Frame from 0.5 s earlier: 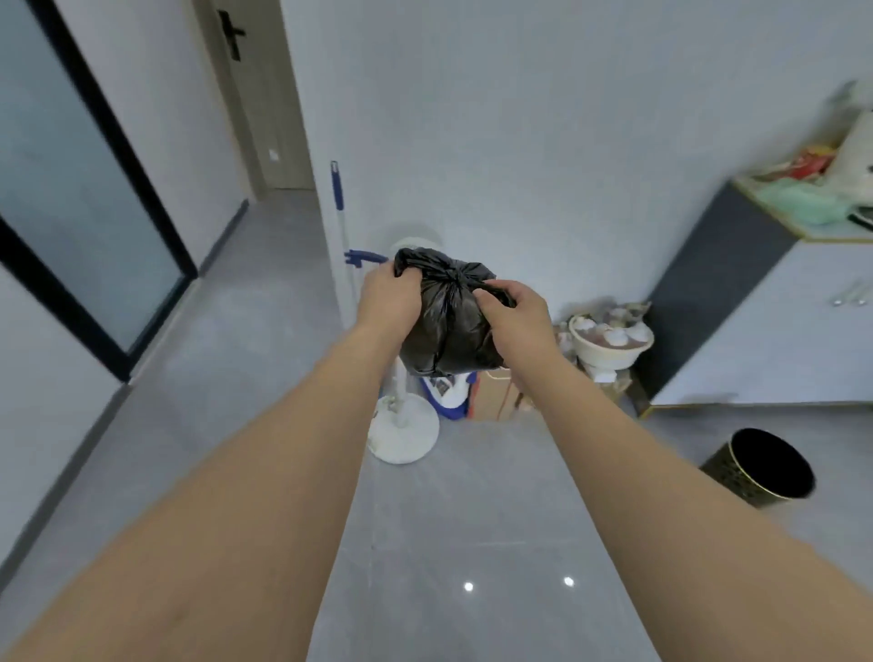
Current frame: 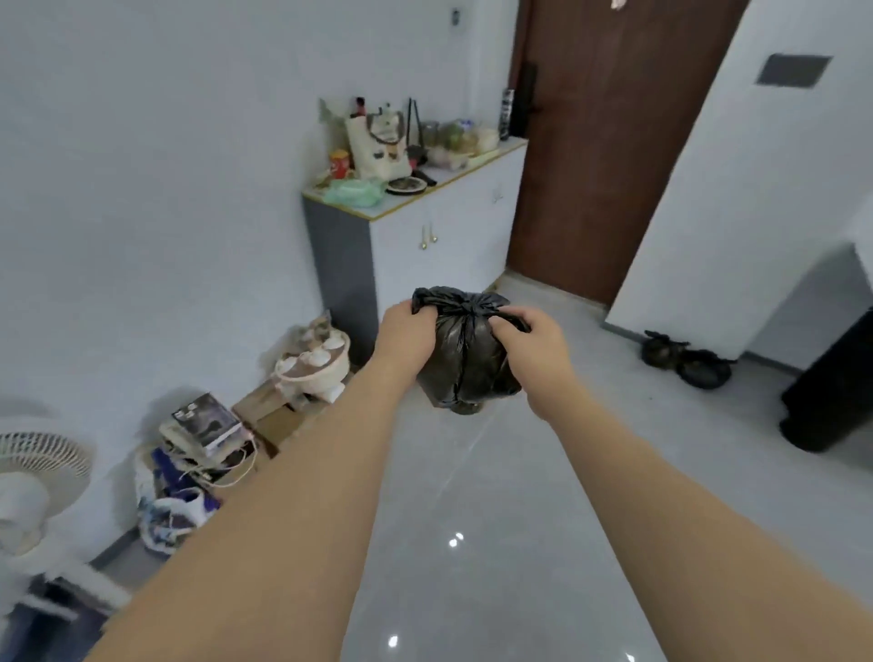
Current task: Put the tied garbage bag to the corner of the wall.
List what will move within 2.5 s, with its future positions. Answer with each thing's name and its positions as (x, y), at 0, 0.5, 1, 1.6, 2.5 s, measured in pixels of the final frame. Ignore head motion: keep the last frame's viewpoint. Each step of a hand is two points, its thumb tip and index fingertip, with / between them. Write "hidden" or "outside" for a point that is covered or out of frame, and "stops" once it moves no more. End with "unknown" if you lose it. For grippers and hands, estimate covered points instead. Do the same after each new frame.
tied black garbage bag: (465, 349) (687, 366) (681, 306) (727, 233) (667, 272)
left hand: (431, 310)/(444, 320) (659, 315)/(674, 324) (668, 266)/(675, 275) (716, 209)/(723, 212) (659, 263)/(663, 264)
right hand: (495, 317)/(494, 310) (737, 342)/(735, 334) (721, 284)/(717, 281) (756, 219)/(753, 220) (680, 267)/(679, 268)

